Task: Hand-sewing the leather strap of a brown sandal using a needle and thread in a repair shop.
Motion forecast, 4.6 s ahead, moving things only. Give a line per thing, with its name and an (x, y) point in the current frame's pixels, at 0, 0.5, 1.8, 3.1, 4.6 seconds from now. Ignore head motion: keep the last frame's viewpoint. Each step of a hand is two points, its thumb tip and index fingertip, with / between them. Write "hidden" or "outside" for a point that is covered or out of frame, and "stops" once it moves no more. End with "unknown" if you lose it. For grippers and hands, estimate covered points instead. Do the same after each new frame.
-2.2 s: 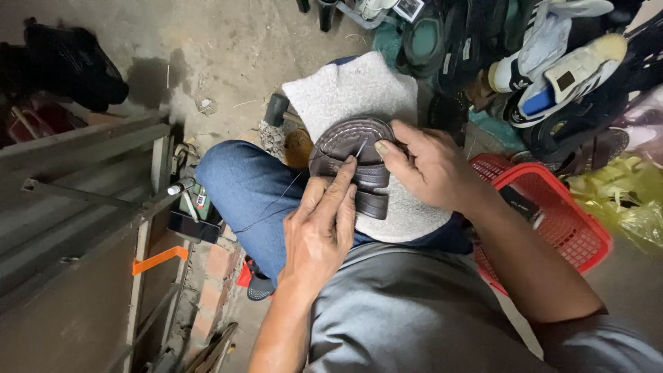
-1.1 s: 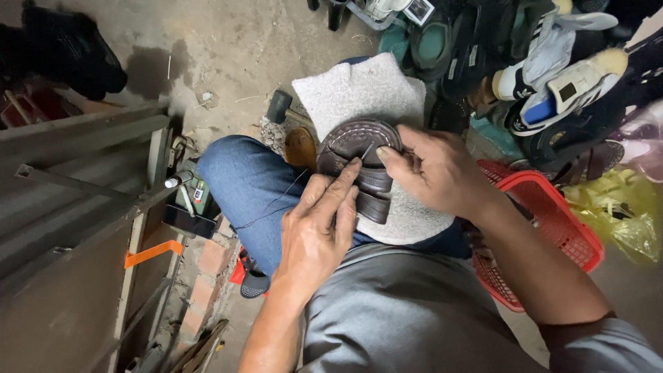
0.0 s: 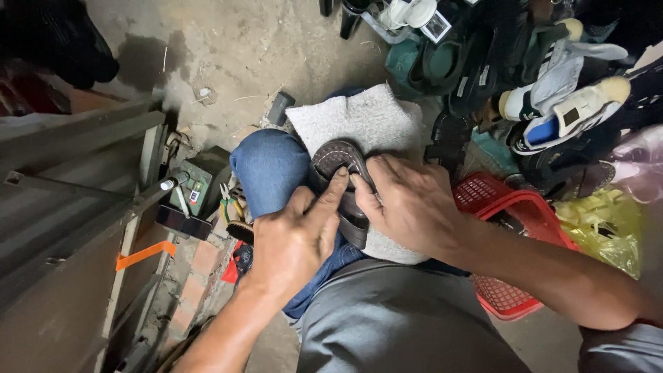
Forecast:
brown leather sandal: (345, 181) (341, 190) (340, 200) (330, 211) (328, 235)
sewing awl needle: hidden hidden hidden (317, 199) (286, 213)
left hand: (324, 207)/(349, 178) (324, 204)/(346, 182) (318, 215)/(340, 189) (320, 210)/(312, 205) (307, 208)/(279, 224)
right hand: (354, 179)/(373, 183) (347, 187)/(367, 189) (348, 192)/(368, 194) (352, 198)/(350, 166) (368, 195)/(294, 200)

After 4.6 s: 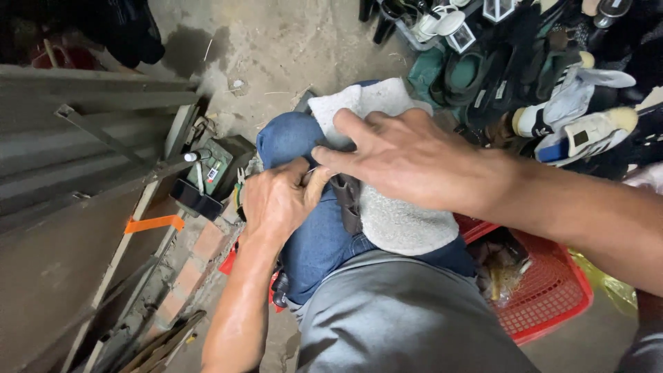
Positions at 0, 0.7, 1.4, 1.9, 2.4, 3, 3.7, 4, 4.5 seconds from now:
brown leather sandal: (347, 195) (336, 175) (336, 175) (357, 161) (357, 157) (362, 158) stops
sewing awl needle: (309, 173) (289, 177) (285, 172) (301, 164) (369, 211) (355, 170) (336, 154) hidden hidden
thin dark thread: hidden (374, 152) (275, 185) (282, 193) (285, 197) hidden hidden hidden (327, 177)
left hand: (330, 169)/(299, 186) (290, 180)/(297, 201) (306, 167)/(300, 142) (326, 152)/(332, 147) (371, 201)/(369, 215) (357, 173)/(344, 191) (347, 144)/(344, 141) (289, 228)/(296, 235) (188, 243)/(185, 246)
right hand: (393, 154)/(323, 151) (454, 154)/(432, 159) (434, 165)/(441, 210) (386, 143)/(397, 158) (386, 134)/(406, 163) (387, 138)/(426, 164) (390, 136)/(431, 158) (397, 135)/(433, 158) (396, 135)/(439, 150)

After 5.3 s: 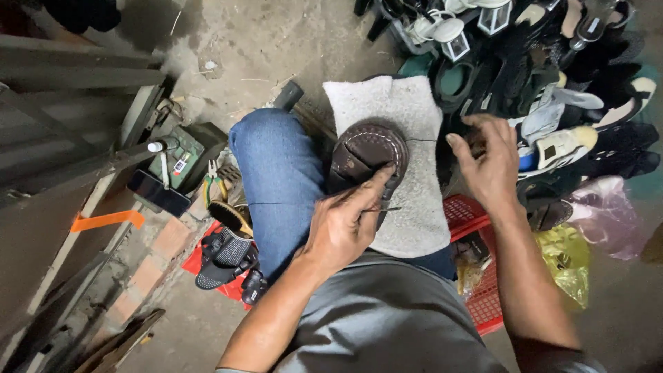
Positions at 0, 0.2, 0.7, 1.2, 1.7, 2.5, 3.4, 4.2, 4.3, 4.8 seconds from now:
brown leather sandal: (368, 164) (369, 163) (374, 160) (374, 159) (381, 172) (387, 171) (376, 164) (373, 162) (374, 162) (351, 189)
sewing awl needle: (383, 210) (385, 211) (394, 207) (397, 197) (382, 170) (400, 163) hidden hidden hidden (347, 164)
thin dark thread: (420, 140) (287, 202) (281, 197) (290, 198) (293, 203) (293, 203) hidden hidden hidden (407, 144)
left hand: (375, 197)/(392, 172) (379, 192)/(401, 167) (370, 200)/(402, 167) (392, 183)/(409, 159) (369, 205)/(377, 175) (378, 197)/(398, 177) (363, 186)/(390, 161) (371, 174)/(389, 159) (369, 174)/(383, 159) (336, 179)/(339, 182)
right hand: (449, 138)/(462, 121) (409, 158)/(397, 134) (422, 170)/(420, 124) (407, 165)/(418, 162) (407, 177)/(411, 167) (414, 164)/(413, 171) (387, 172)/(410, 182) (379, 169)/(403, 176) (378, 169)/(402, 175) (432, 140)/(430, 128)

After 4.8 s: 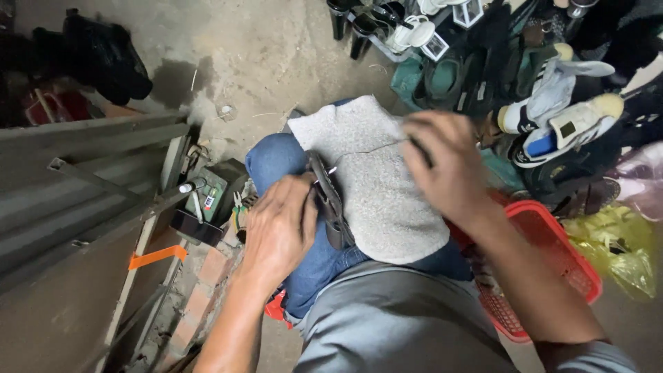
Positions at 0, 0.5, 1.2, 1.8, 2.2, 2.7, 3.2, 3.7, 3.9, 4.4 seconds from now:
brown leather sandal: (329, 199) (331, 200) (322, 212) (317, 200) (317, 200) (317, 200) (317, 200) (317, 200) (330, 189) (316, 199)
sewing awl needle: (321, 177) (322, 179) (282, 202) (254, 217) (277, 204) (271, 226) (241, 240) (237, 235) (236, 234) (231, 229)
thin dark thread: (371, 150) (347, 193) (313, 212) (296, 221) (288, 224) (272, 233) (263, 238) (267, 236) (269, 235) (274, 233)
left hand: (312, 192)/(317, 194) (324, 189)/(320, 187) (315, 191)/(293, 201) (270, 217)/(248, 240) (268, 216)/(274, 231) (265, 243)/(266, 242) (270, 246)/(257, 215) (269, 240)/(282, 239) (302, 216)/(306, 234) (259, 211)/(265, 224)
right hand: (404, 142)/(401, 131) (388, 198)/(372, 200) (356, 174)/(293, 169) (336, 194)/(298, 155) (409, 172)/(404, 138) (274, 212)/(252, 202) (265, 211)/(263, 209) (303, 198)/(286, 166) (341, 168)/(329, 138) (351, 183)/(338, 176)

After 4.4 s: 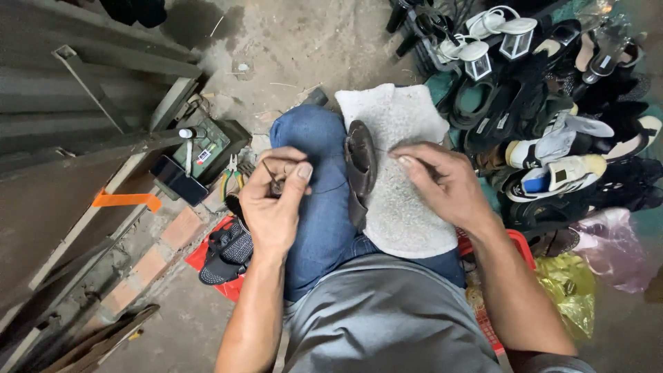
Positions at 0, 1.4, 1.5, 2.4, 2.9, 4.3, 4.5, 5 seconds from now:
brown leather sandal: (359, 171) (379, 164) (378, 163) (378, 166) (376, 165) (380, 159) (388, 158) (388, 158)
sewing awl needle: (272, 178) (371, 166) (378, 165) hidden hidden (360, 185) (370, 182) (381, 211)
thin dark thread: (326, 190) (438, 144) (437, 144) (308, 195) (324, 169) (419, 135) (431, 132) (437, 139)
left hand: (308, 165)/(309, 182) (368, 159)/(378, 156) (363, 166)/(376, 160) (237, 230)/(240, 252) (296, 181)/(292, 163) (375, 171)/(378, 167) (387, 171)/(388, 167) (408, 211)/(381, 175)
right hand: (402, 162)/(388, 153) (387, 165)/(400, 168) (385, 168)/(400, 169) (395, 169)/(408, 170) (391, 162)/(407, 172) (484, 116)/(464, 143) (486, 92)/(477, 122) (479, 104)/(467, 129)

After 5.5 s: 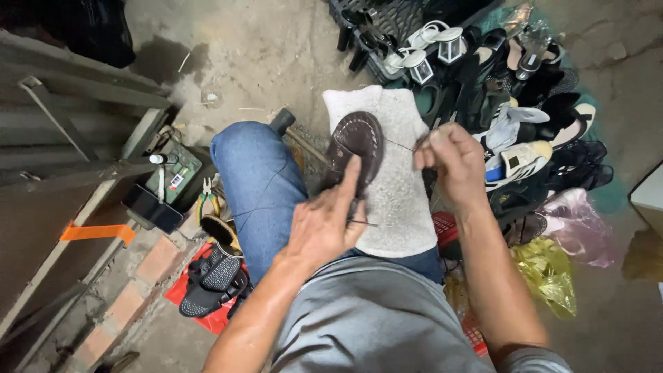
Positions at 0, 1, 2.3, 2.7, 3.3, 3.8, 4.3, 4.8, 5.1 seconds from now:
brown leather sandal: (354, 155) (471, 194) (469, 196) (416, 239) (439, 189) (433, 191) (434, 191) (359, 197) (335, 203)
sewing awl needle: (359, 223) (306, 171) (408, 142) (388, 151) (366, 163) (365, 163) (343, 148) (318, 132) (304, 145)
thin dark thread: (399, 145) hidden (318, 148) (318, 148) (318, 148) (318, 148) (318, 148) (318, 148) (363, 151)
left hand: (361, 204)/(358, 160) (311, 174)/(295, 137) (389, 173)/(402, 147) (371, 168)/(392, 148) (361, 165)/(372, 150) (365, 159)/(374, 146) (381, 148)/(394, 134) (306, 149)/(317, 132) (294, 162)/(299, 148)
right hand: (434, 134)/(426, 144) (481, 212)/(474, 195) (461, 213)/(469, 225) (408, 219)/(404, 183) (450, 194)/(422, 175) (439, 193)/(423, 175) (428, 180)/(425, 168) (377, 193)/(354, 183) (402, 185)/(399, 181)

